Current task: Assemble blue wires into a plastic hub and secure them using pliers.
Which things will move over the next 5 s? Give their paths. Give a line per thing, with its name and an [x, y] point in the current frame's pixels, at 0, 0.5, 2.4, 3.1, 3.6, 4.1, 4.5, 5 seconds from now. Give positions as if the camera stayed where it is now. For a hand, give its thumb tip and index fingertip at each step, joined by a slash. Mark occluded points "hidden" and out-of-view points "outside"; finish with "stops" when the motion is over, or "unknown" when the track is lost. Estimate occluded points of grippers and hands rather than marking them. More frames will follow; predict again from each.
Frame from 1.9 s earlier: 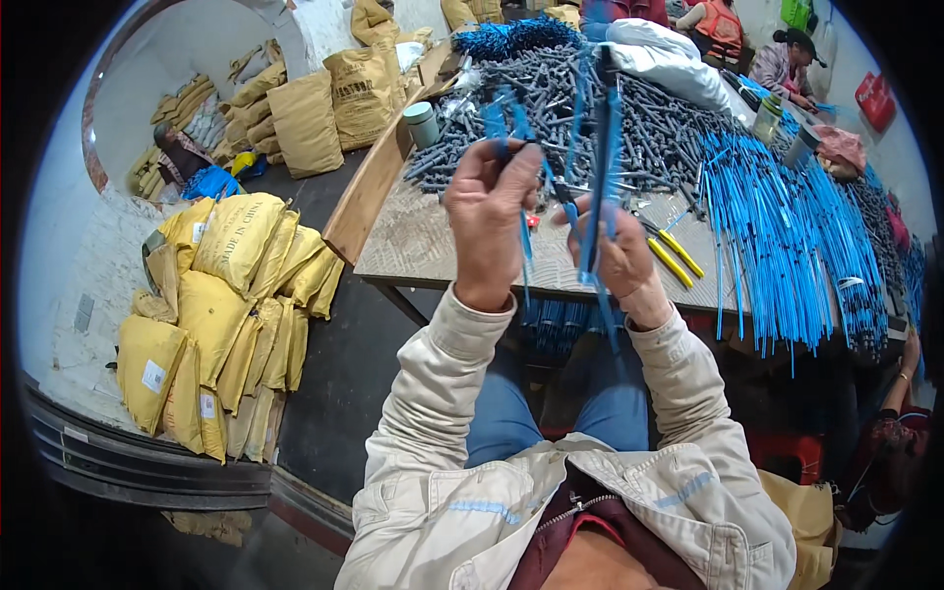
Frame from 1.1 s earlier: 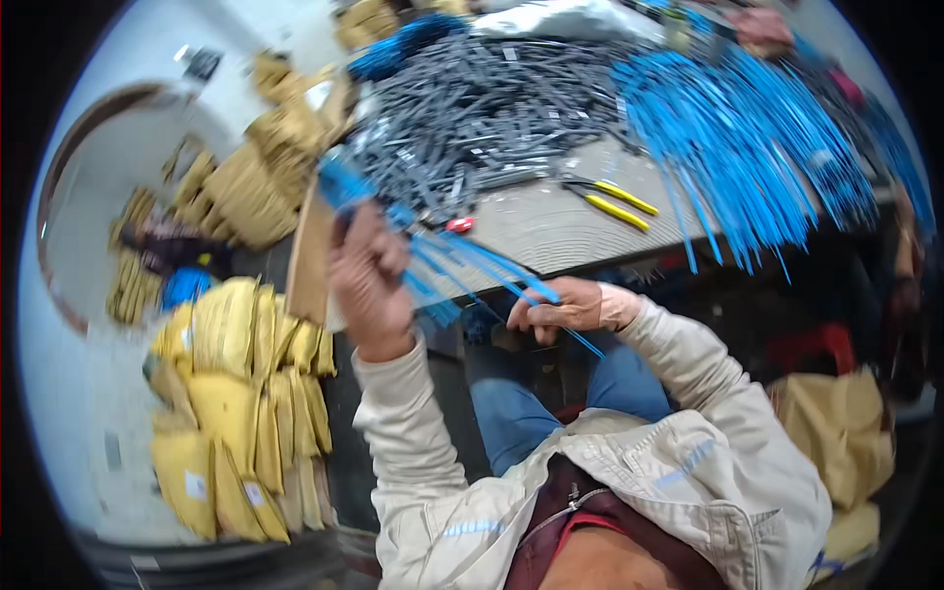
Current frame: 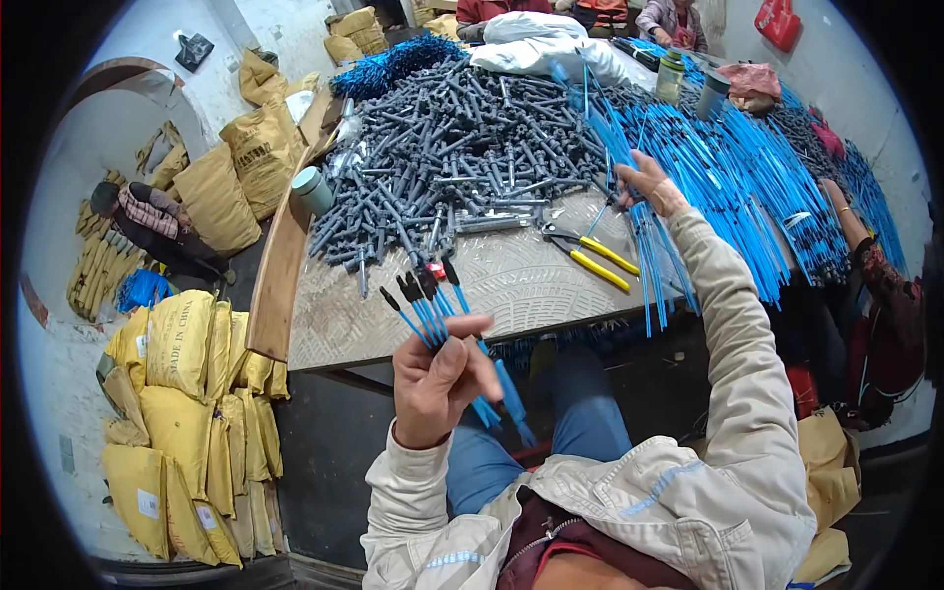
bundle of blue ribs with black tips: [447, 336] [369, 271] [398, 334] [442, 342] [381, 369] [451, 302] [414, 327] [503, 314]
small bunch of blue ribs: [614, 147] [457, 225] hidden hidden hidden hidden hidden hidden
left hand: [454, 358]/[478, 341] [397, 257]/[390, 242] [354, 355]/[371, 329] [451, 358]/[471, 336] [403, 393]/[448, 351] [456, 279]/[464, 251] [434, 307]/[435, 286] [526, 327]/[532, 299]
right hand: [615, 168]/[618, 165] [551, 319]/[525, 279] [537, 381]/[493, 364] [523, 317]/[514, 322] [669, 218]/[659, 222] [492, 268]/[500, 254] [536, 275]/[533, 267] [621, 231]/[619, 221]

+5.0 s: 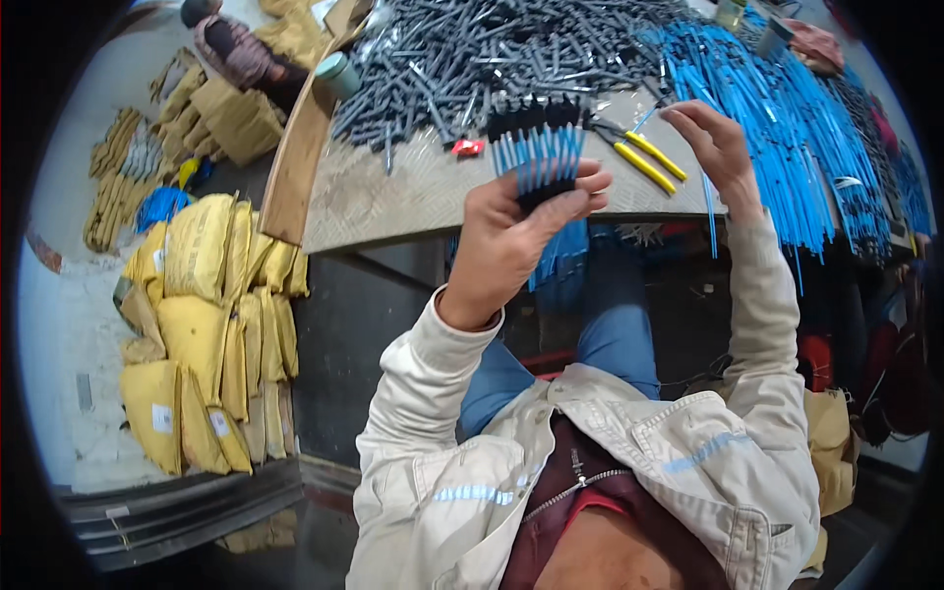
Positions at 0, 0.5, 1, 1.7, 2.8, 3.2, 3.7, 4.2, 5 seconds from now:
bundle of blue ribs with black tips: [546, 177] [545, 197] [517, 238] [504, 213] [517, 263] [518, 199] [506, 194] [502, 192] [497, 197]
left hand: [571, 193]/[580, 165] [576, 228]/[590, 203] [549, 272]/[571, 245] [539, 219]/[575, 175] [528, 314]/[548, 296] [528, 207]/[541, 194] [518, 210]/[532, 197] [519, 207]/[529, 189] [515, 215]/[517, 199]
right hand: [674, 128]/[672, 119] [564, 196]/[568, 176] [619, 148]/[547, 118] [590, 303]/[507, 298] [557, 196]/[516, 199] [540, 83]/[538, 81] [545, 89]/[548, 85] [566, 182]/[541, 161] [555, 188]/[528, 159]

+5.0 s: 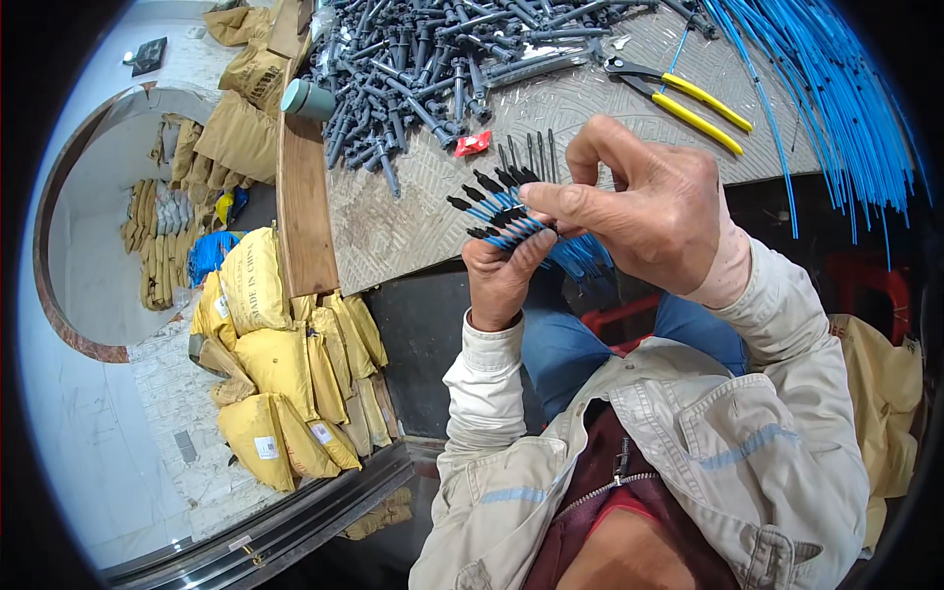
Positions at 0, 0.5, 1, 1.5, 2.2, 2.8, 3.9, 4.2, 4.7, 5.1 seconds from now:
bundle of blue ribs with black tips: [519, 218] [519, 221] [518, 226] [518, 225] [508, 218] [507, 225] [537, 226] [535, 231] [534, 208] [535, 208]
thin metal wire: hidden hidden hidden [537, 229] [521, 236] [513, 246] [554, 233] [534, 269] [525, 216] [514, 213]
left hand: [546, 238]/[545, 214] [539, 241]/[545, 220] [532, 244]/[541, 227] [536, 245]/[547, 227] [513, 246]/[537, 223] [520, 246]/[548, 226] [570, 260]/[580, 236] [577, 272]/[588, 244] [573, 243]/[583, 218] [568, 239]/[581, 217]
right hand: [586, 208]/[534, 193] [569, 216]/[532, 202] [574, 228]/[532, 211] [559, 228]/[540, 212] [544, 242]/[512, 229] [525, 265]/[511, 237] [521, 66]/[512, 60] [534, 42]/[530, 44] [529, 36]/[530, 32] [522, 36]/[519, 33]

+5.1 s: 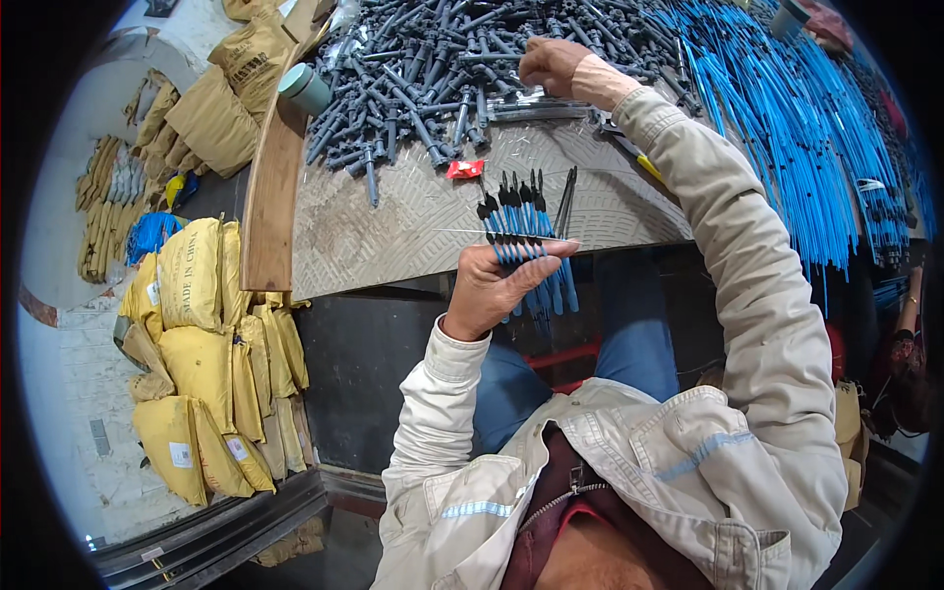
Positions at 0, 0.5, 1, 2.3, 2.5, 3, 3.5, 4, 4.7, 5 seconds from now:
thin metal wire: [504, 235] [503, 241] [510, 245] [508, 257] [504, 247] [514, 250] [509, 253] [510, 275] stops
thin metal wire: hidden [558, 191] [544, 197] hidden hidden hidden [534, 204] [528, 223] stops
left hand: [554, 265]/[564, 248] [554, 268]/[564, 251] [558, 271]/[563, 250] [556, 276]/[564, 258] [548, 269]/[558, 256] [548, 273]/[560, 255] [551, 275]/[560, 255] [549, 287]/[562, 269] stops
right hand: [533, 79]/[530, 76] [592, 203]/[575, 190] [592, 207]/[567, 183] [580, 215]/[547, 195] [593, 222]/[554, 200] [590, 221]/[562, 206] [567, 213]/[541, 193] [552, 230]/[528, 212] [549, 239]/[529, 220] [545, 232]/[520, 213]

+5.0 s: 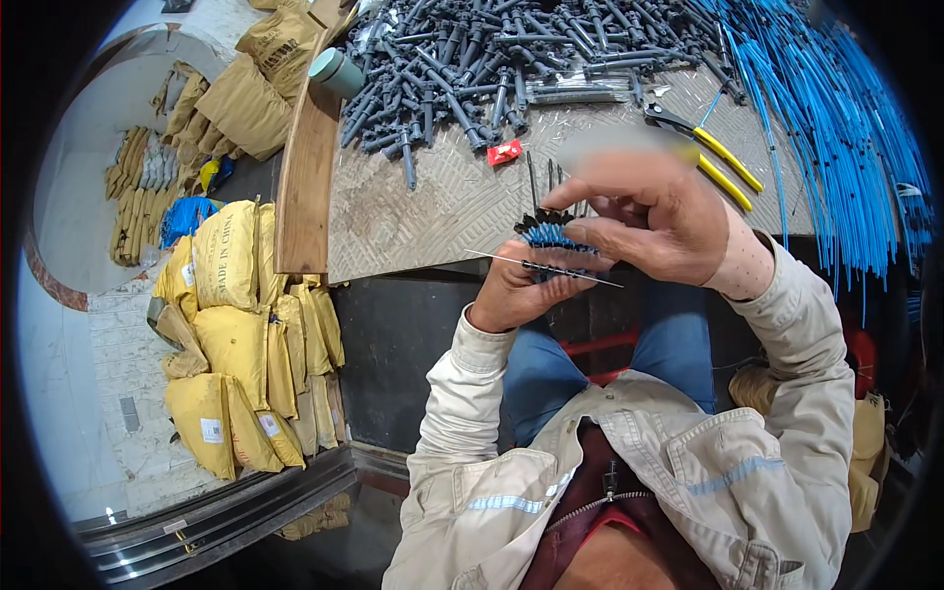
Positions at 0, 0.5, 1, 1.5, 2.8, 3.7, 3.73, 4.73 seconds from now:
bundle of blue ribs with black tips: [555, 236] [556, 245] [553, 252] [543, 242] [559, 242] [576, 248] [575, 252] [564, 248]
thin metal wire: [546, 267] [550, 270] [547, 277] [544, 271] [542, 272] [570, 288] [575, 294] [559, 293]
thin metal wire: [563, 217] [546, 229] [541, 242] [534, 229] [548, 226] [596, 244] [593, 247] [566, 244]
left hand: [590, 287]/[603, 265] [586, 295]/[601, 275] [584, 303]/[601, 278] [580, 292]/[590, 269] [586, 291]/[600, 270] [594, 304]/[613, 281] [593, 307]/[613, 284] [505, 332]/[509, 256]
right hand: [585, 225]/[559, 204] [576, 233]/[541, 215] [572, 241]/[537, 227] [562, 230]/[534, 214] [562, 216]/[560, 202] [585, 237]/[553, 195] [582, 241]/[550, 201] [565, 212]/[538, 172]

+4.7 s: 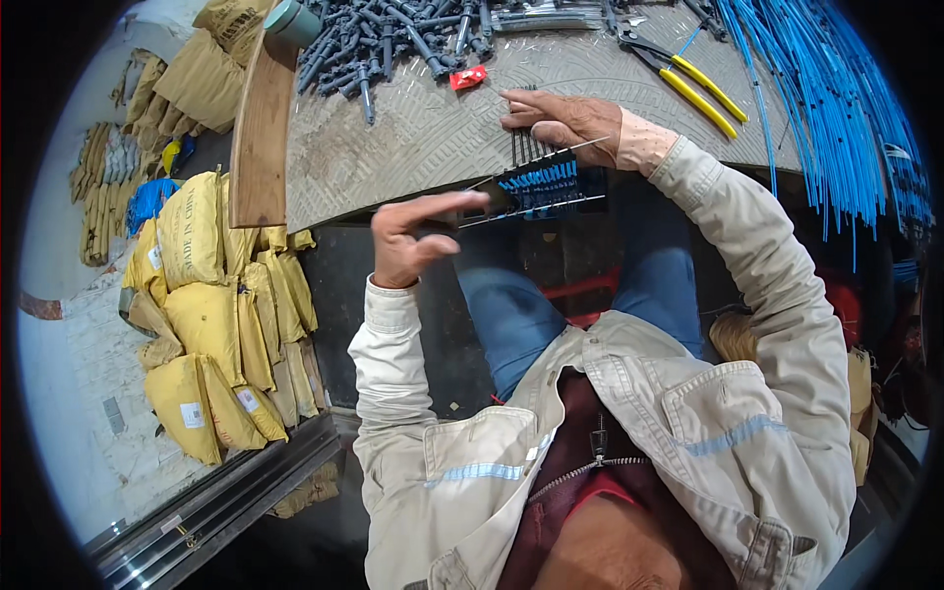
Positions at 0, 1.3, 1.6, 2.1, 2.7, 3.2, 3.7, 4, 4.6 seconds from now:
bundle of blue ribs with black tips: [537, 174] hidden [545, 181] [544, 185] [542, 190] [543, 189] [554, 185] [558, 180] [544, 172]
thin metal wire: [534, 209] [535, 232] [535, 232] [535, 232] [535, 232] [535, 232] [535, 232] [535, 232] [514, 137]
thin metal wire: [540, 159] [561, 189] [561, 189] [561, 189] [561, 189] [561, 189] [561, 189] [553, 190] hidden
thin metal wire: hidden hidden hidden [574, 92] [568, 87] [556, 90] [528, 92] hidden hidden
right hand: [537, 135]/[505, 96] [551, 2]/[557, 1] outside [604, 104]/[593, 93] [597, 97]/[589, 86] [593, 95]/[584, 87] [559, 84]/[552, 84] [608, 145]/[593, 128] [539, 151]/[529, 134]

